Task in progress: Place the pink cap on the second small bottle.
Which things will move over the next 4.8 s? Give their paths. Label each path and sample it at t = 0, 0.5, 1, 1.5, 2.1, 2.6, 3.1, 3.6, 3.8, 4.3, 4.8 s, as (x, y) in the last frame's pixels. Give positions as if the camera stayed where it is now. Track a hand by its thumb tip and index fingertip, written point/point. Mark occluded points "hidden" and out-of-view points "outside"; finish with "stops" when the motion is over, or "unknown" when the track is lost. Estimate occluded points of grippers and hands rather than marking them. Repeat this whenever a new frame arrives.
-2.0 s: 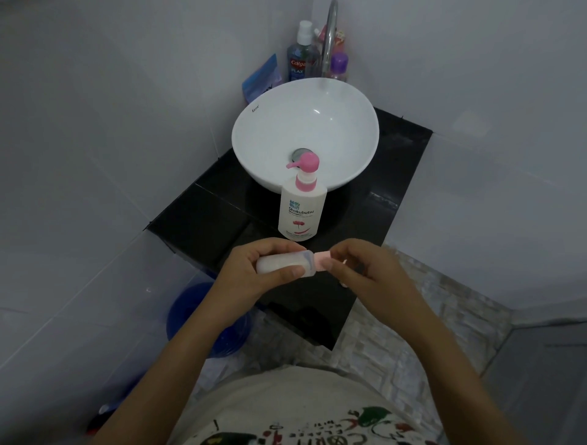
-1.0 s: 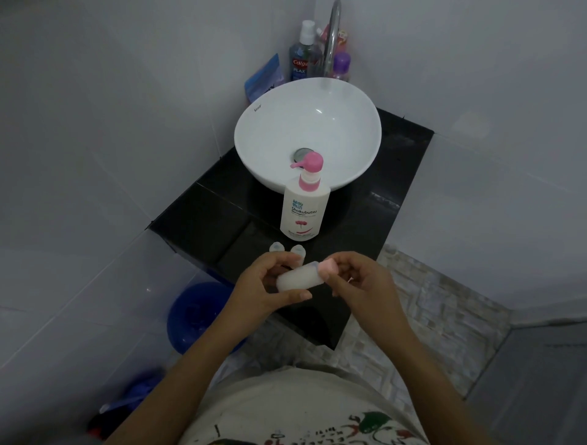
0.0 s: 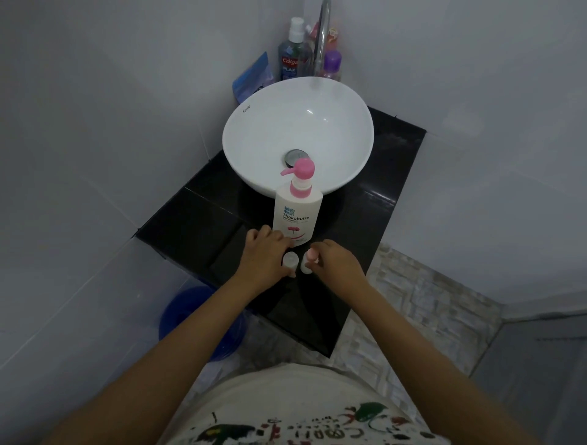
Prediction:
small travel bottle with pink cap: (290, 262) (290, 255) (256, 256) (265, 275) (270, 287) (273, 303) (269, 299) (271, 298) (275, 303) (278, 301) (278, 293)
small pink cap: hidden (339, 268) (332, 259) (322, 245) (310, 272) (320, 280) (315, 279) (315, 282) stops
left hand: (297, 270)/(293, 241) (293, 258)/(290, 241) (259, 260)/(251, 235) (275, 269)/(278, 251) (287, 283)/(290, 262) (291, 293)/(294, 271) (290, 291)/(292, 271) (291, 294)/(294, 273) (294, 299)/(299, 277) (295, 300)/(300, 279) (293, 296)/(295, 276)
right hand: (309, 260)/(313, 251) (341, 256)/(348, 246) (337, 265)/(341, 267) (323, 247)/(317, 232) (311, 264)/(308, 267) (321, 261)/(317, 280) (321, 265)/(311, 271) (316, 279)/(311, 269) (324, 271)/(321, 287) (329, 272)/(319, 283) (315, 285)/(310, 279)

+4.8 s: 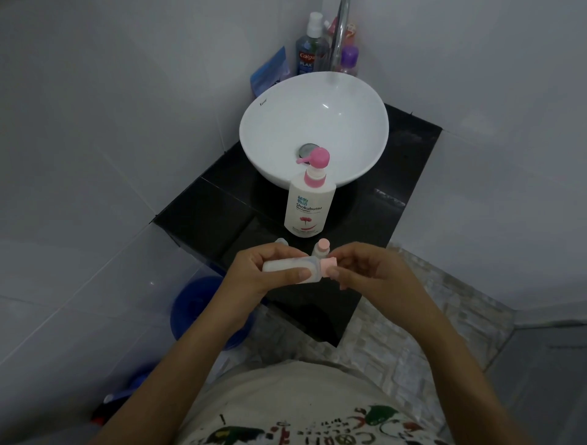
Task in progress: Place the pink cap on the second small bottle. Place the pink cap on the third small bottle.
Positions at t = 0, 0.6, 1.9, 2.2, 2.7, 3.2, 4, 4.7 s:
small travel bottle with pink cap: (293, 270) (303, 260) (298, 252) stops
small pink cap: (328, 267) (318, 247) (300, 242) stops
small travel bottle with white cap: (282, 242) (282, 242) (277, 246) (265, 248) (281, 256) (285, 263) stops
small white cap: (351, 278) (351, 278) (351, 278) (345, 269) (331, 251) (318, 249) (324, 258) (321, 257)
left hand: (306, 275)/(308, 258) (285, 273)/(281, 253) (282, 258)/(279, 240) (268, 256)/(265, 237) (282, 257)/(285, 241) (291, 264)/(300, 245) stops
right hand: (327, 268)/(322, 262) (312, 246)/(310, 235) (345, 263)/(353, 255) (349, 276)/(352, 274) (331, 250)/(327, 241) (323, 252)/(315, 235) (326, 245)/(323, 255) (318, 250)/(317, 249)

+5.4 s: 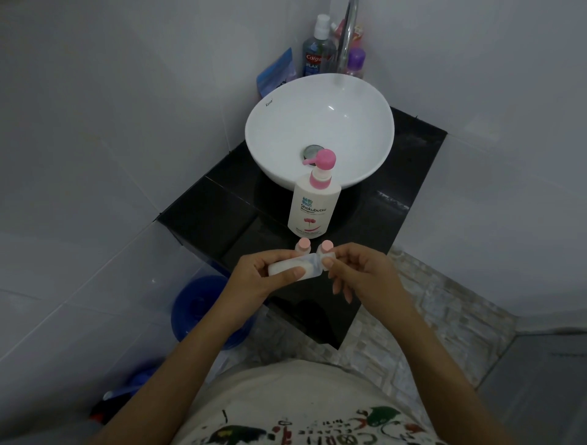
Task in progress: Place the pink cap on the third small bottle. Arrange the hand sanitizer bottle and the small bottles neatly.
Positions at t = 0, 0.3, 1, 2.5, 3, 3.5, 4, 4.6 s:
small travel bottle with white cap: (295, 268) (295, 268) (285, 250) stops
small white cap: (327, 261) (325, 261) (291, 239) (279, 236) (279, 236) (279, 236) (279, 236) (283, 240)
white pump bottle with pink pump: (314, 203) (314, 203) (314, 203) (281, 194) (182, 165) (172, 167) stops
left hand: (300, 271)/(306, 252) (300, 274)/(304, 254) (290, 260)/(286, 240) (275, 206)/(269, 185) (181, 176)/(164, 164) (170, 175)/(153, 167) (164, 192)/(155, 187) (286, 261)/(285, 239)
right hand: (324, 259)/(323, 262) (324, 255)/(323, 265) (326, 258)/(329, 256) (294, 203)/(292, 181) (198, 165)/(184, 147) (185, 165)/(172, 148) (223, 176)/(224, 164) (298, 259)/(307, 245)

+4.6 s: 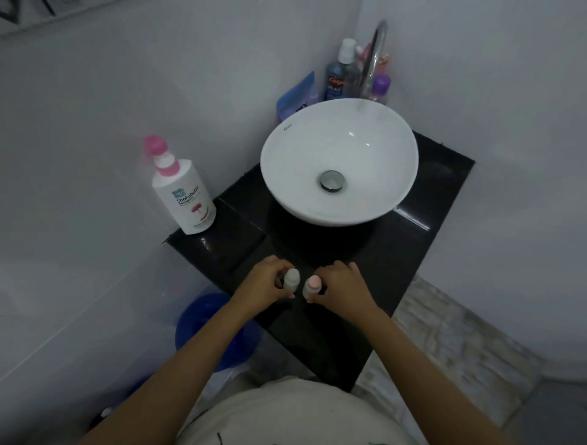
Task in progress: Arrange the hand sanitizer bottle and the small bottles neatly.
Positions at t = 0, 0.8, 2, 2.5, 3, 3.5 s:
small travel bottle with pink cap: (332, 293) (332, 293) (332, 293) (333, 294) (287, 255) (227, 216)
small pink cap: hidden hidden hidden (338, 286) (291, 245) (226, 203)
small travel bottle with pink cap: (311, 290) (230, 236) (212, 227) stops
small pink cap: (315, 282) (231, 224) (207, 215) stops
small travel bottle with white cap: (290, 284) (213, 244) (202, 237) stops
small white cap: (293, 275) (209, 235) (197, 228) stops
left hand: (294, 298)/(295, 274) (218, 247)/(209, 238) (202, 245)/(191, 240) (263, 295)/(258, 276) stops
right hand: (307, 298)/(317, 282) (225, 237)/(235, 231) (242, 231)/(245, 215) (327, 292)/(340, 270) (283, 259)/(290, 251) (225, 220)/(229, 210)

